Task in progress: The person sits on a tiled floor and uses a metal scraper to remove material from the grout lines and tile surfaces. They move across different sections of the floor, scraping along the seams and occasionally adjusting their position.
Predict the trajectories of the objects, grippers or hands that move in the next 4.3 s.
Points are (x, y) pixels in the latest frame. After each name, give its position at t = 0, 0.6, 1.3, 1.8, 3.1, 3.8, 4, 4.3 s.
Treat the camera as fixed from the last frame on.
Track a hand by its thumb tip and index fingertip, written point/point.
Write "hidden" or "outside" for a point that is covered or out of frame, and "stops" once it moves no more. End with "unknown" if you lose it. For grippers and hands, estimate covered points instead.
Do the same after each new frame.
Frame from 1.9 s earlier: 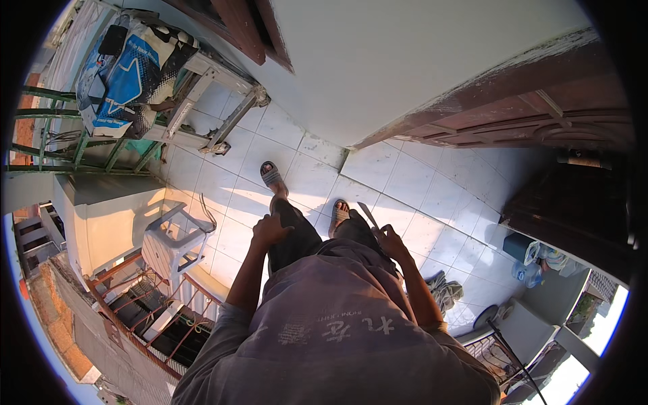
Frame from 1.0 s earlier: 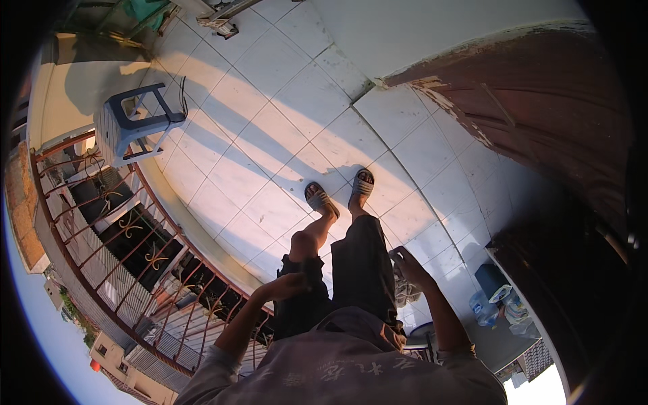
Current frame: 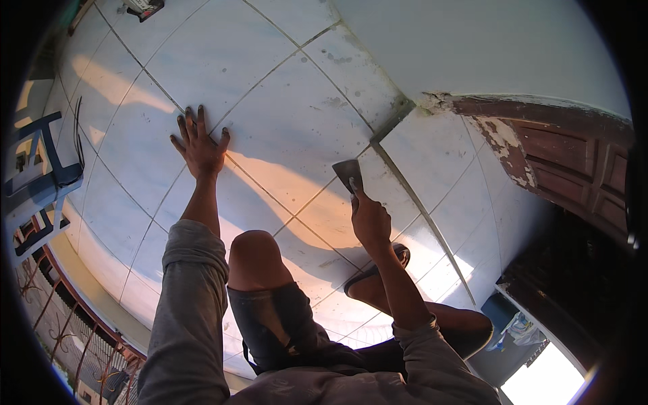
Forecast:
metal scraper: (351, 179) (353, 174) (360, 138) (383, 130) (358, 81) (361, 95) (359, 69) (358, 60)
left hand: (223, 130)/(200, 107) (228, 134)/(203, 107) (226, 136)/(203, 108) (226, 143)/(203, 112) (243, 147)/(204, 103) (243, 157)/(204, 110) stops
right hand: (354, 193)/(355, 179) (353, 187)/(357, 181) (359, 156)/(361, 148) (396, 152)/(391, 132) (364, 98)/(365, 93) (364, 101)/(368, 102) (366, 82)/(369, 83) (366, 76)/(369, 76)

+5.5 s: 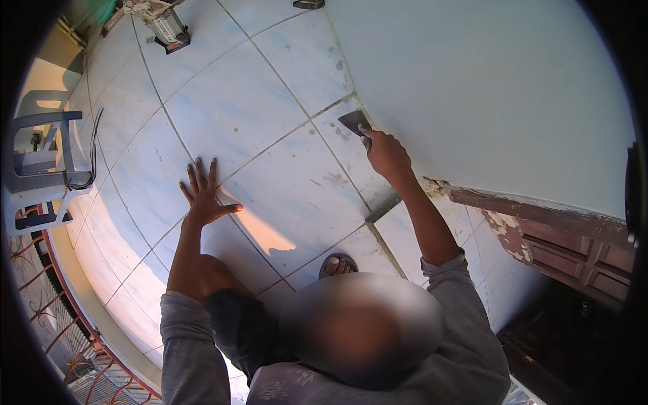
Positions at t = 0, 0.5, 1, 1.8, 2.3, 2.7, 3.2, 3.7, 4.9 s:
metal scraper: (358, 125) (360, 119) (369, 145) (366, 138) (371, 135) (373, 144) (367, 132) (366, 126) (345, 149)
right hand: (368, 145)/(368, 140) (369, 135)/(368, 130) (375, 152)/(376, 147) (376, 161)/(375, 153) (382, 154)/(382, 145) (378, 160)/(378, 154) (375, 152)/(374, 142) (373, 141)/(372, 132) (352, 165)/(348, 156)

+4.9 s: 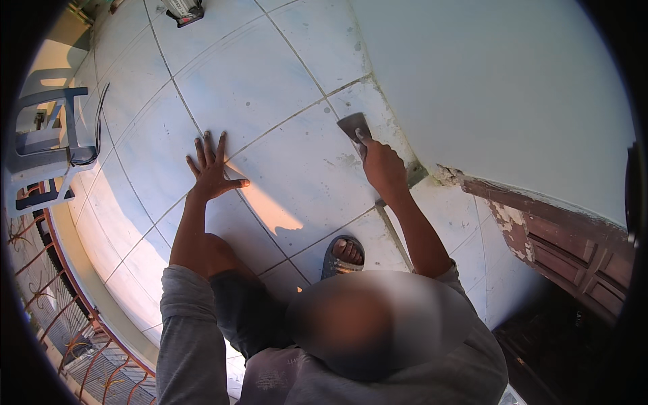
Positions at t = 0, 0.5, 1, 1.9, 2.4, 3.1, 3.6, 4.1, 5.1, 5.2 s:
metal scraper: (357, 130) (364, 104) (365, 93) (349, 138) (335, 112) (327, 131) (328, 130) (259, 107) (328, 62) (321, 78)
right hand: (364, 146)/(361, 137) (369, 116)/(373, 117) (369, 107)/(373, 106) (355, 155)/(356, 144) (341, 131)/(344, 121) (335, 147)/(337, 139) (334, 145)/(336, 136) (267, 120)/(265, 109) (335, 83)/(335, 75) (327, 77)/(329, 75)

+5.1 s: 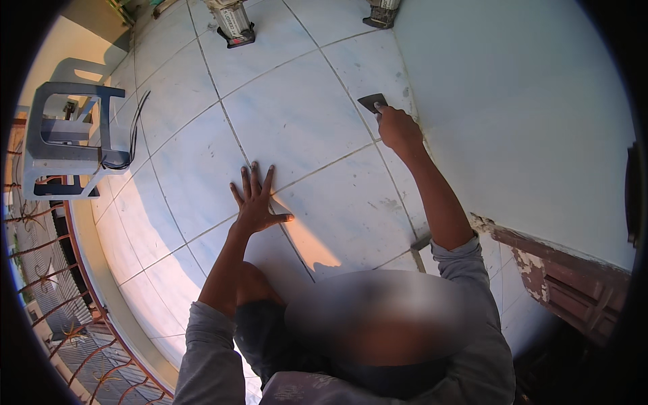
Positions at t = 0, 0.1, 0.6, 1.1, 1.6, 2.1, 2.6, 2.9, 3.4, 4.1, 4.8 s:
metal scraper: (376, 104) (368, 120) (371, 58) (380, 64) (393, 207) (404, 185) (390, 232) (394, 208) (394, 243) (405, 237) (403, 213)
left hand: (294, 223)/(271, 168) (292, 225)/(268, 171) (294, 226)/(270, 173) (291, 224)/(267, 174) (291, 223)/(268, 171) (292, 210)/(268, 161) (289, 219)/(267, 161) stops
right hand: (381, 126)/(381, 117) (375, 120)/(375, 117) (375, 76)/(378, 72) (385, 61)/(390, 63) (395, 219)/(396, 205) (403, 213)/(405, 204) (391, 249)/(391, 233) (393, 238)/(394, 221) (394, 249)/(394, 232) (404, 254)/(407, 243) (404, 219)/(407, 211)

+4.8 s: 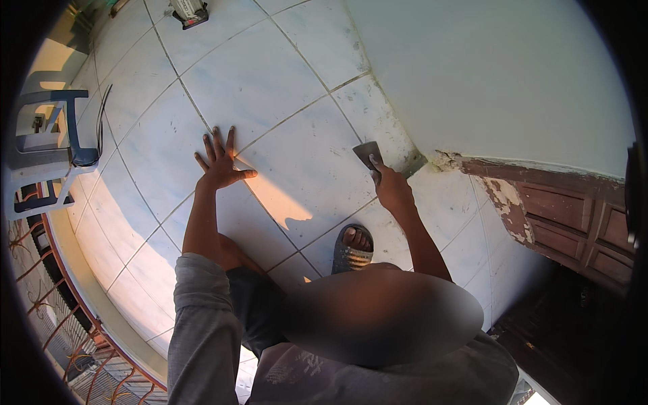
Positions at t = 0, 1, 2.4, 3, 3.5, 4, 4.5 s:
metal scraper: (371, 158) (393, 139) (393, 133) (393, 122) (387, 109) (389, 107) (392, 121)
left hand: (257, 177)/(230, 127) (255, 176)/(227, 126) (252, 176)/(226, 127) (321, 237)/(318, 192) unknown
right hand: (372, 163)/(374, 157) (399, 152)/(399, 145) (400, 148)/(398, 137) (399, 140)/(401, 132) (382, 122)/(387, 106) (385, 122)/(389, 103) (392, 142)/(392, 119)

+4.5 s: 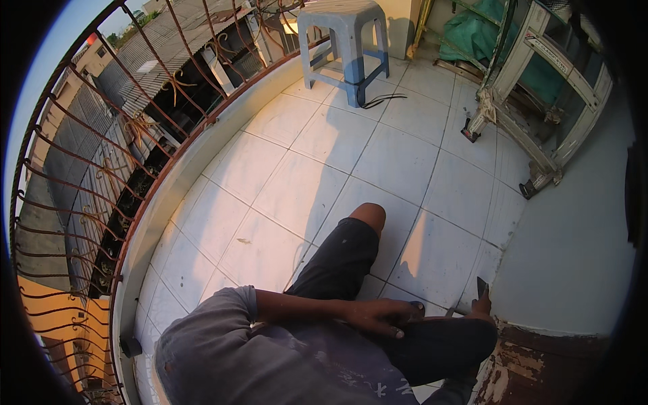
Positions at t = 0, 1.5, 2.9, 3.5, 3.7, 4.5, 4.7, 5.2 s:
metal scraper: (482, 290) (471, 308) (482, 295) (485, 281) (490, 275) (494, 267) (484, 286) (489, 280)
left hand: (402, 334)/(420, 316) (438, 246)/(450, 230) (373, 284)/(403, 261) (377, 288)/(404, 262) (378, 293)/(401, 264) unknown
right hand: (470, 300)/(483, 290) (465, 321)/(464, 322) (479, 302)/(477, 304) (484, 288)/(483, 290) (487, 286)/(486, 289) (490, 278)/(488, 280) (483, 291)/(482, 296) (489, 287)/(488, 290)

